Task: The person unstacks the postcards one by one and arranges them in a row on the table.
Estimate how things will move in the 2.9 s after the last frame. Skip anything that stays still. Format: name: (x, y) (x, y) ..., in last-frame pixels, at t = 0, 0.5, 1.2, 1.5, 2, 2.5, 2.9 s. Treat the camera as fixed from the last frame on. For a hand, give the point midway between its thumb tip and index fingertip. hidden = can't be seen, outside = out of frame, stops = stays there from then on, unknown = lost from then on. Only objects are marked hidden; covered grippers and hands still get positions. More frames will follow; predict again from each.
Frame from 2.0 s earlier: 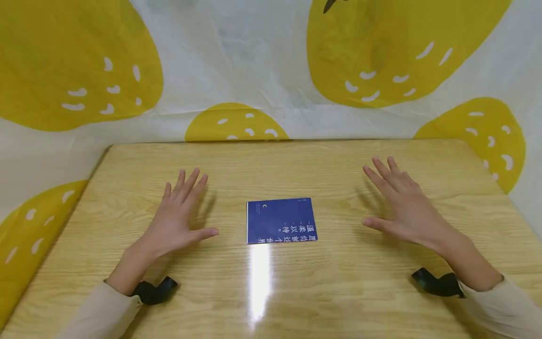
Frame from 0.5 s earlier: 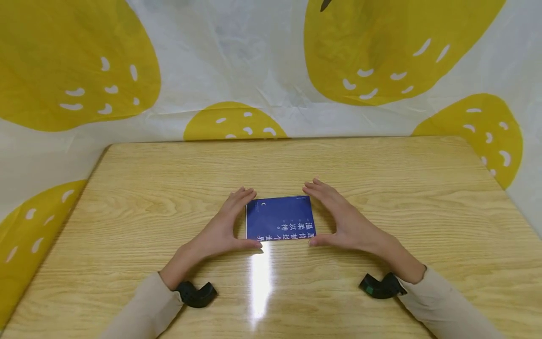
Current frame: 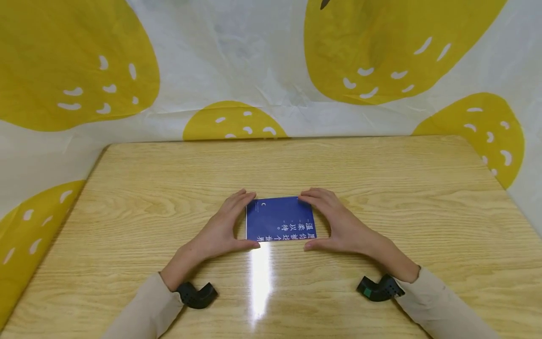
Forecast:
blue postcard with white Chinese text: (280, 218) (280, 219) (273, 208) (269, 203) (261, 196) (247, 187) (233, 182)
left hand: (262, 220) (263, 220) (252, 211) (246, 204) (235, 197) (218, 187) (207, 182)
right hand: (307, 223) (306, 221) (302, 209) (298, 206) (290, 200) (276, 191) (261, 183)

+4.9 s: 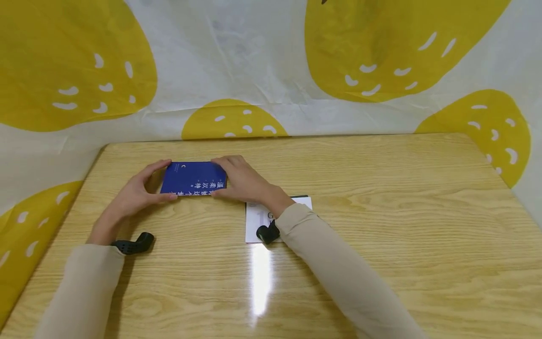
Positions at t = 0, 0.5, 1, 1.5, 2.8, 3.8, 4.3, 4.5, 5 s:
left hand: (176, 178) (179, 180) (180, 181) (182, 182) (198, 174) (255, 215) (261, 226) stops

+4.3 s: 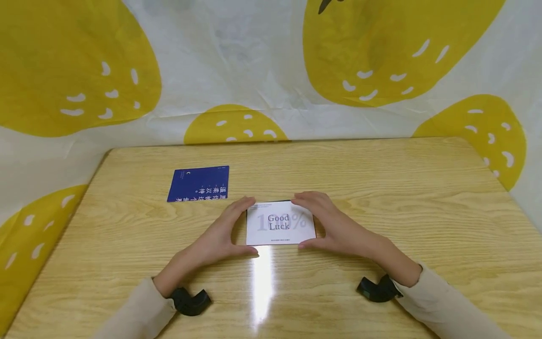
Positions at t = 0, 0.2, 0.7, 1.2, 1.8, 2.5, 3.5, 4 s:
white Good Luck postcard: (280, 223) (280, 223) (281, 223) (280, 224) (280, 222) (277, 205) (265, 178) (261, 176)
left hand: (261, 227) (260, 227) (259, 226) (259, 225) (259, 223) (253, 206) (242, 179) (242, 177)
right hand: (301, 226) (304, 228) (307, 227) (308, 226) (308, 227) (307, 209) (294, 179) (288, 176)

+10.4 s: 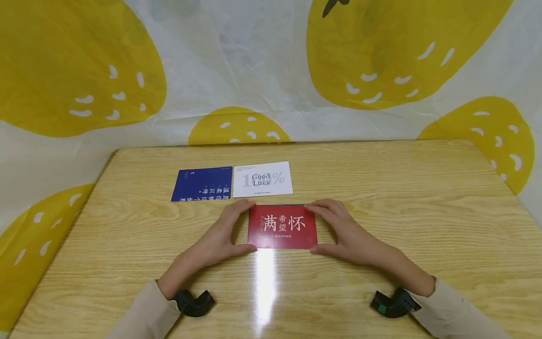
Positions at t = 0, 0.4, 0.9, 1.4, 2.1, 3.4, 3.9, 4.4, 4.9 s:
red postcard with white Chinese text: (282, 226) (282, 226) (282, 225) (282, 226) (282, 226) (285, 230) (292, 219) (307, 206) (319, 187)
right hand: (313, 229) (314, 230) (313, 230) (313, 229) (312, 229) (312, 232) (319, 224) (333, 212) (348, 193)

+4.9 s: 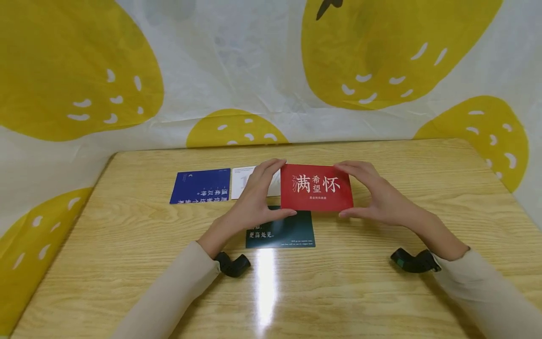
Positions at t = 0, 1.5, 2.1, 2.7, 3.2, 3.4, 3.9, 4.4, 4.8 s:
red postcard with white Chinese text: (316, 187) (322, 175) stops
left hand: (296, 187) (305, 173) unknown
right hand: (345, 193) (346, 176) (346, 176) (346, 176) (346, 176) (347, 174) (347, 184) (329, 207) (321, 220)

